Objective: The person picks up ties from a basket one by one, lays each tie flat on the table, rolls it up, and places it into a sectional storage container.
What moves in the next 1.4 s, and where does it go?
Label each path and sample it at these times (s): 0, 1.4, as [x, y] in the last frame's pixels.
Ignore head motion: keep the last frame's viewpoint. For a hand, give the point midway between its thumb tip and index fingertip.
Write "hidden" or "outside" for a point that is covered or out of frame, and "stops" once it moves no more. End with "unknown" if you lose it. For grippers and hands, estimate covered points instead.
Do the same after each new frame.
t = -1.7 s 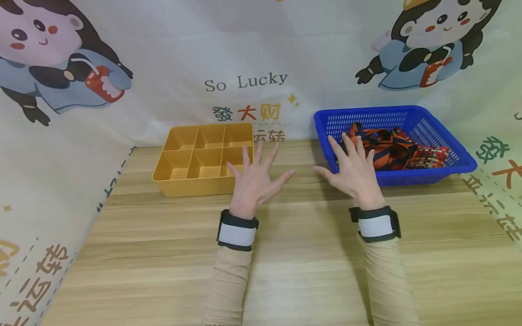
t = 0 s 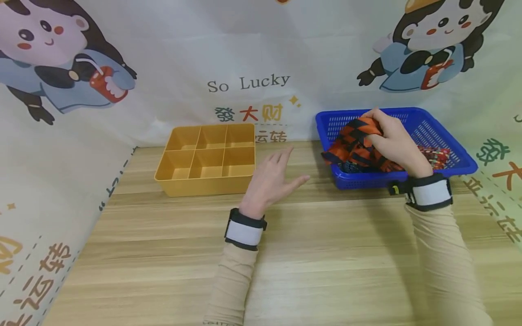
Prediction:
orange and navy striped tie: [352, 142] [290, 170]
left hand: [292, 161] [249, 176]
right hand: [349, 131] [329, 165]

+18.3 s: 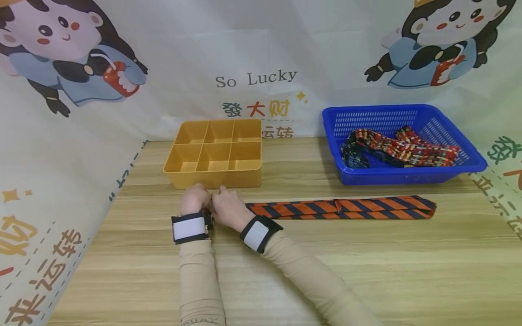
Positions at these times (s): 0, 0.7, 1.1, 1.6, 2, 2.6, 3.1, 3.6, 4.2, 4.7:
orange and navy striped tie: [320, 210] [320, 209] [321, 210] [324, 210] [325, 210] [329, 210] [330, 210] [334, 207] [339, 205] [342, 207]
left hand: [206, 200] [220, 204] [217, 209] [218, 205] [218, 208] [224, 207] [230, 206] [230, 206] [241, 207] [251, 202]
right hand: [213, 204] [219, 206] [220, 209] [226, 211] [226, 209] [229, 210] [239, 210] [268, 205] [282, 203] [282, 203]

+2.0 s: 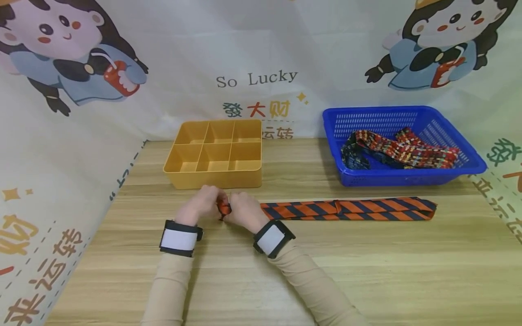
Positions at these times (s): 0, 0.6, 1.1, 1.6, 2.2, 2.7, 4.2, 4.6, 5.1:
orange and navy striped tie: [325, 211] [328, 210] [330, 210] [334, 208] [339, 206] stops
left hand: [218, 208] [224, 208] [230, 206] [230, 206] [241, 208] [251, 203] [248, 205] [252, 207] [258, 210]
right hand: [226, 209] [228, 210] [239, 211] [267, 206] [282, 204] [282, 204] [257, 210] [256, 206] [262, 209]

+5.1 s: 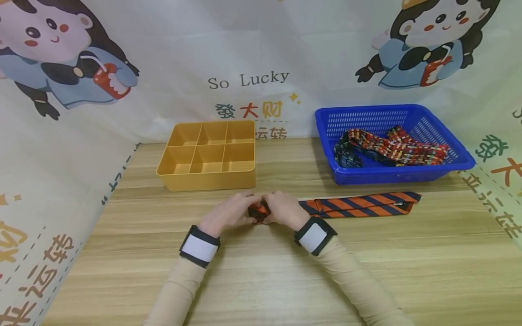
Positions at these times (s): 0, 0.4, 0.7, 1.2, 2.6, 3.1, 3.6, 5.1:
orange and navy striped tie: [332, 207] [332, 208] [333, 207] [315, 210] [317, 209] [322, 208] stops
left hand: [253, 211] [257, 211] [257, 211] [250, 213] [248, 212] [257, 208] [259, 210] [265, 215]
right hand: [256, 210] [260, 210] [269, 208] [311, 205] unknown

